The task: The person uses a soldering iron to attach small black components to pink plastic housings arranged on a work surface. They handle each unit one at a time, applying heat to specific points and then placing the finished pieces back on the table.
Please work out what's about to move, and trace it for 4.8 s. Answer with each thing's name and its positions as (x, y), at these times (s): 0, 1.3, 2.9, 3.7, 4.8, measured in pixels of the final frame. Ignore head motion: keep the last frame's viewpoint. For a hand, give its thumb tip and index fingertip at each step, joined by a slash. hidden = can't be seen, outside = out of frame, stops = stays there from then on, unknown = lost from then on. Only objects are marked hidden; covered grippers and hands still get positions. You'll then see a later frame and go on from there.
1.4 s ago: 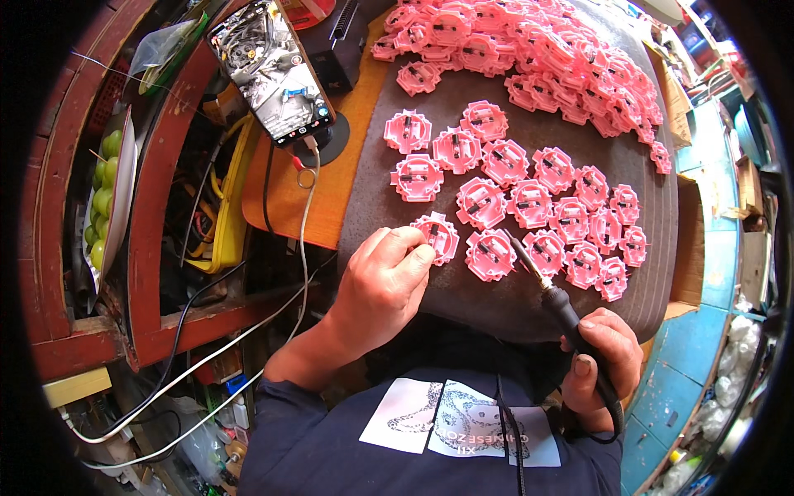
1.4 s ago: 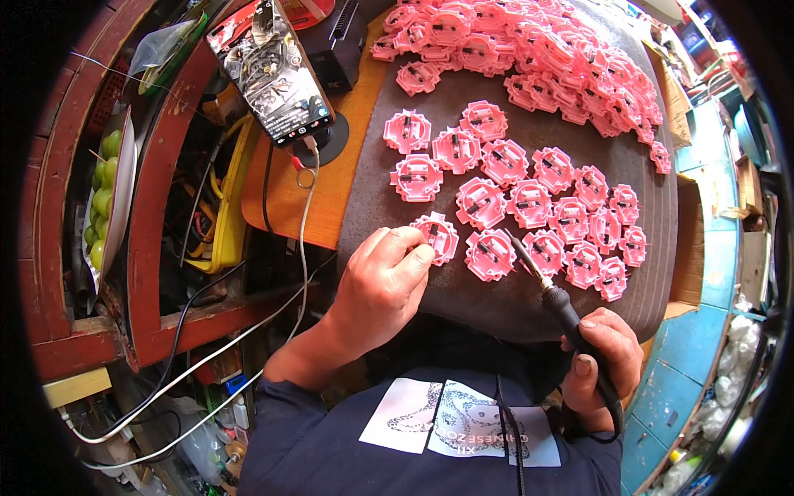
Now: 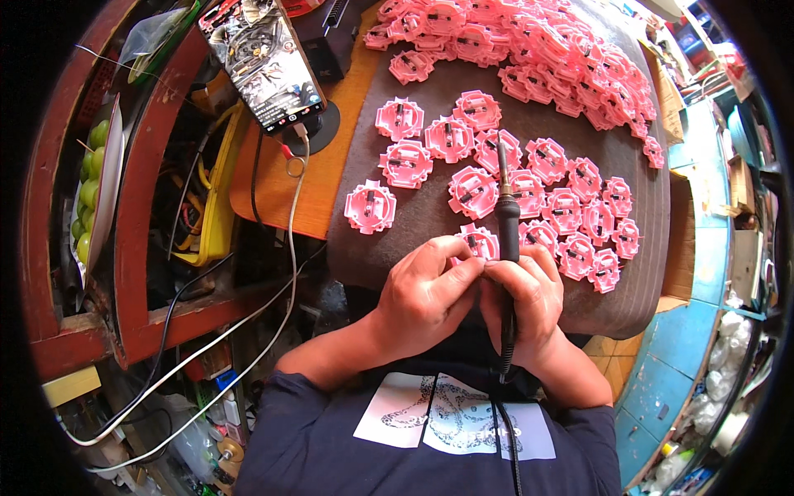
black soldering iron: (507, 213) (574, 281) (527, 326) (593, 286) (569, 232)
right hand: (480, 285)/(488, 259) (541, 390)/(575, 318) (530, 371)/(539, 346) (571, 337)/(597, 319) (542, 292)/(550, 263)

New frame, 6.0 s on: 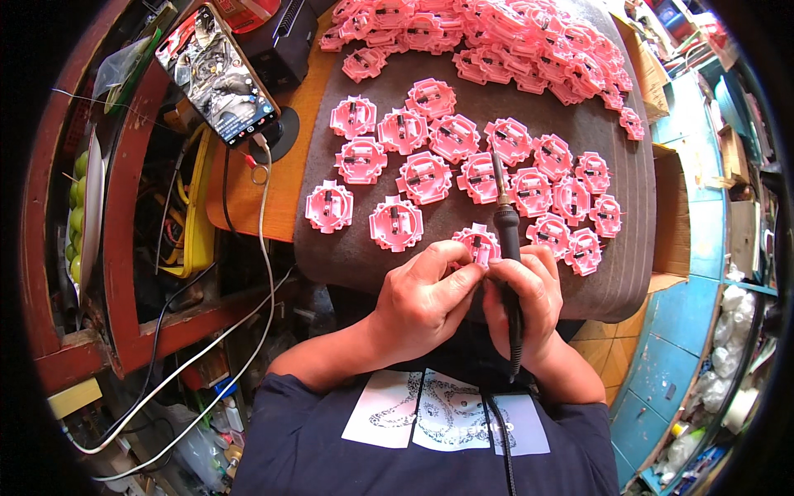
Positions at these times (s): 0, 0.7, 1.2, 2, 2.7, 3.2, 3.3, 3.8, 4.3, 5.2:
black soldering iron: (506, 222) (507, 247) (541, 261) (528, 326) (527, 326) (541, 322) (551, 318) (608, 252) (551, 308) (569, 218)
right hand: (489, 281)/(491, 258) (477, 305)/(480, 284) (512, 320)/(528, 294) (531, 369)/(542, 337) (534, 363)/(543, 336) (543, 367)/(555, 336) (552, 368)/(568, 333) (571, 299)/(588, 286) (543, 362)/(565, 320) (550, 273)/(552, 244)

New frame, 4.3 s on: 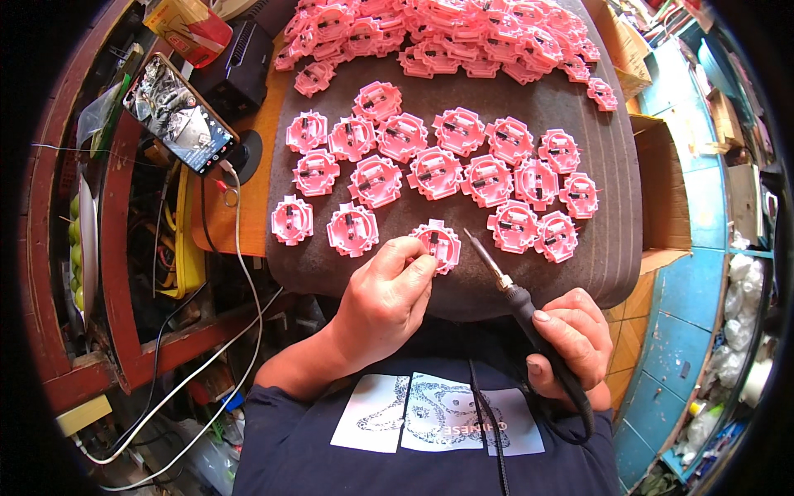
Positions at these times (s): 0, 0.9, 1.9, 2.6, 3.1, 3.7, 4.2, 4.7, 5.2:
black soldering iron: (519, 301) (535, 203) (530, 220) (526, 235) (541, 231) (529, 248) (576, 272) (551, 321) (547, 320)
pink plastic housing: (514, 226) (512, 223) (488, 241) (492, 242) (500, 250) (497, 246) stops
right hand: (515, 359)/(533, 314) (523, 264)/(517, 232) (508, 277)/(504, 251) (500, 297)/(502, 266) (513, 284)/(526, 266) (496, 298)/(508, 280) (547, 361)/(578, 291) (552, 377)/(560, 332) (550, 372)/(558, 331)

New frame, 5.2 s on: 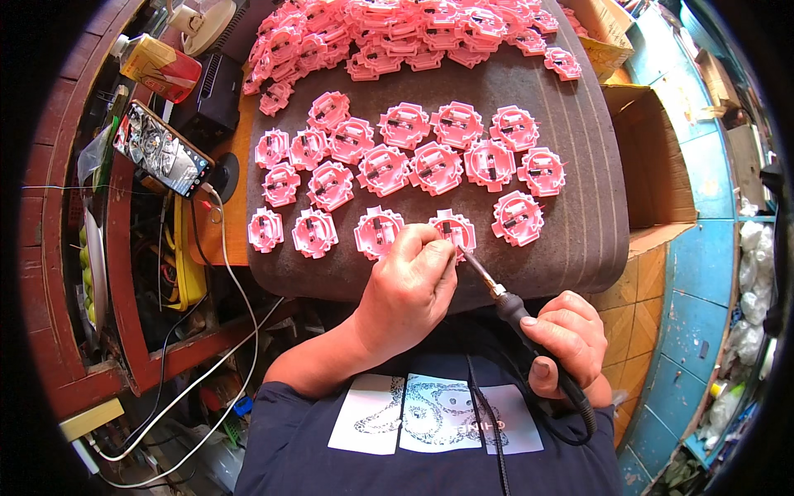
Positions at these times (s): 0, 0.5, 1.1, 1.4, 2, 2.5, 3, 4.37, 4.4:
black soldering iron: (510, 308) (511, 306) (542, 292) (586, 210) (560, 170) (567, 178) (562, 179) (540, 224) (541, 224)
pink plastic housing: (517, 218) (517, 218) (517, 218) (517, 218) (517, 218) (517, 218) (514, 221) (502, 245) (501, 245)
left hand: (450, 262)/(452, 251) (448, 264)/(454, 251) (448, 263)/(454, 253) (447, 263)/(453, 253) (449, 261)/(453, 252) (449, 260)/(453, 252) (449, 263)/(452, 253) (495, 283)/(511, 260) (495, 282)/(511, 261)
right hand: (517, 365)/(523, 319) (520, 364)/(524, 318) (538, 361)/(555, 311) (561, 249)/(571, 231) (542, 227)/(540, 194) (543, 235)/(543, 198) (544, 236)/(542, 200) (510, 277)/(525, 253) (510, 277)/(526, 252)

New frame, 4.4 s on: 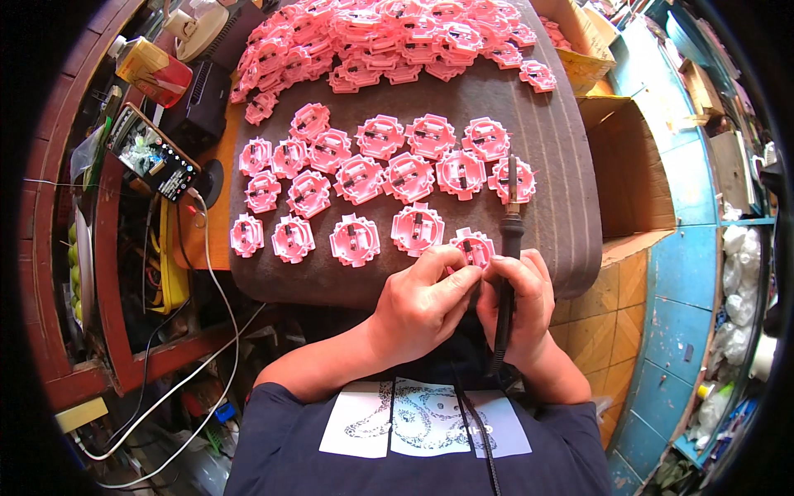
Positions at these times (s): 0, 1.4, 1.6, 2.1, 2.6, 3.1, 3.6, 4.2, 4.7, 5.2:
black soldering iron: (511, 231) (551, 297) (531, 320) (524, 320) (524, 322) (524, 321) (531, 318) (559, 288) (564, 258) (532, 224)
right hand: (482, 282)/(495, 257) (546, 378)/(558, 309) (537, 370)/(539, 328) (531, 364)/(531, 328) (532, 361)/(532, 329) (531, 360)/(532, 328) (539, 361)/(542, 325) (535, 334)/(567, 304) (534, 302)/(548, 285) (473, 286)/(501, 256)

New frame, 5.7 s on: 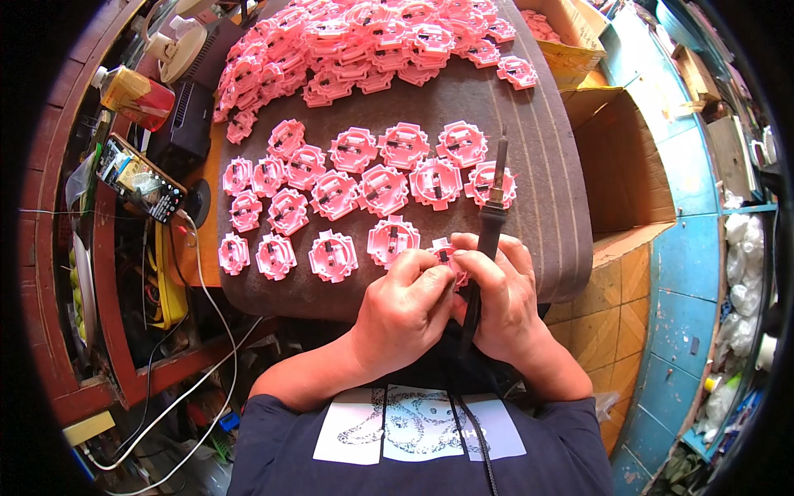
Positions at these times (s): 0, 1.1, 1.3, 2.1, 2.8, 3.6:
black soldering iron: (491, 219) (531, 134) (610, 160) (532, 211) (641, 270) hidden
pink plastic housing: (393, 241) (399, 237) (457, 252) (450, 244) (436, 235) (439, 235)
pink plastic housing: (448, 262) (539, 195) (554, 183) (564, 179) stops
pink plastic housing: (490, 185) (494, 191) (538, 207) (524, 199) stops
left hand: (447, 288)/(455, 272) (407, 276)/(420, 251) (454, 289)/(474, 264) (445, 288)/(451, 260) (420, 263)/(438, 248) (423, 261)/(440, 247)
right hand: (452, 289)/(456, 251) (502, 212)/(505, 162) (535, 229)/(572, 184) (464, 276)/(488, 247) (580, 276)/(609, 269) (510, 233)/(512, 223)

